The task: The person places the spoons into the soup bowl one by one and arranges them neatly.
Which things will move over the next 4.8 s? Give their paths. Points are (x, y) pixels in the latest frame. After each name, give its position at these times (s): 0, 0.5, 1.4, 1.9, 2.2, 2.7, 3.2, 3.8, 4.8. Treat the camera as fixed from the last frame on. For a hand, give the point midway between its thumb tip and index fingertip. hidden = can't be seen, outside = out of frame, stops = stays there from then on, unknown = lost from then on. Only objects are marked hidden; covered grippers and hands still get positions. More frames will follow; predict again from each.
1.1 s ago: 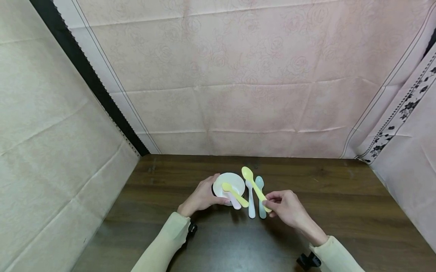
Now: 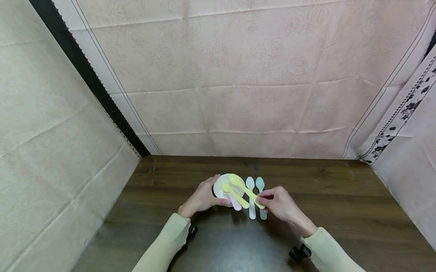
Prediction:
right hand: (253, 201) (250, 200) (246, 200) (245, 199) (245, 199) (245, 198) (251, 198) (259, 202) (263, 209)

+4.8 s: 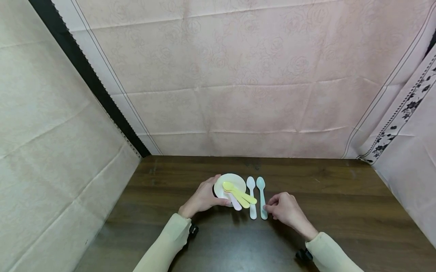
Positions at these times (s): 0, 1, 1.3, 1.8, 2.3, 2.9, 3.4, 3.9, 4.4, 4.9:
teal plastic spoon: (262, 198) (262, 197) (262, 197) (261, 197) (261, 197) (262, 197) (264, 196) (266, 192) (266, 190) (265, 187)

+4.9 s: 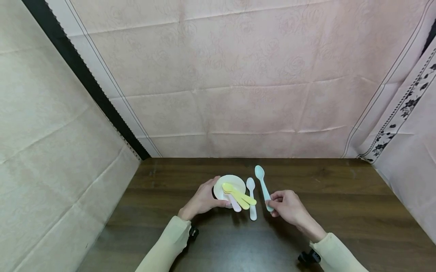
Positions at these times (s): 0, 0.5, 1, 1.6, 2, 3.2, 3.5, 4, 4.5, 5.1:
teal plastic spoon: (264, 188) (262, 187) (258, 186) (250, 186) (247, 190) (242, 192) stops
right hand: (265, 203) (264, 201) (261, 199) (257, 196) (255, 196) (248, 195) (249, 194) (259, 191) (260, 202) (256, 214)

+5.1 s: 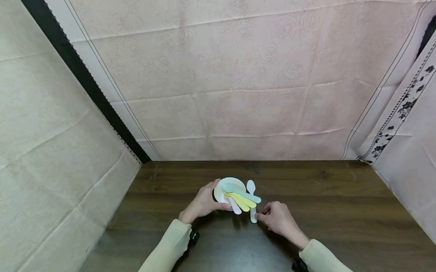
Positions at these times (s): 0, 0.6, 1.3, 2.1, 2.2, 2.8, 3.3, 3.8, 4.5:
white plastic spoon: (252, 201) (252, 201) (251, 201) (251, 201) (250, 201) (251, 200) (252, 195) (255, 194) (257, 189)
right hand: (256, 216) (255, 220) (254, 221) (253, 220) (254, 220) (253, 220) (255, 215) (258, 211) (264, 202)

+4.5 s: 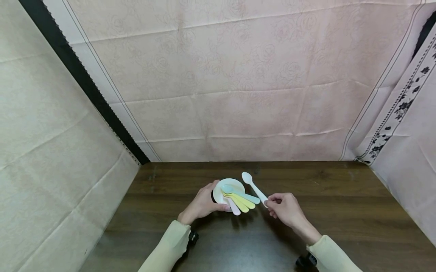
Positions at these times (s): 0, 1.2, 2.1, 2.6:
white plastic spoon: (256, 190) (245, 189) (242, 191) (241, 190)
right hand: (263, 203) (259, 194) (254, 196) (255, 195)

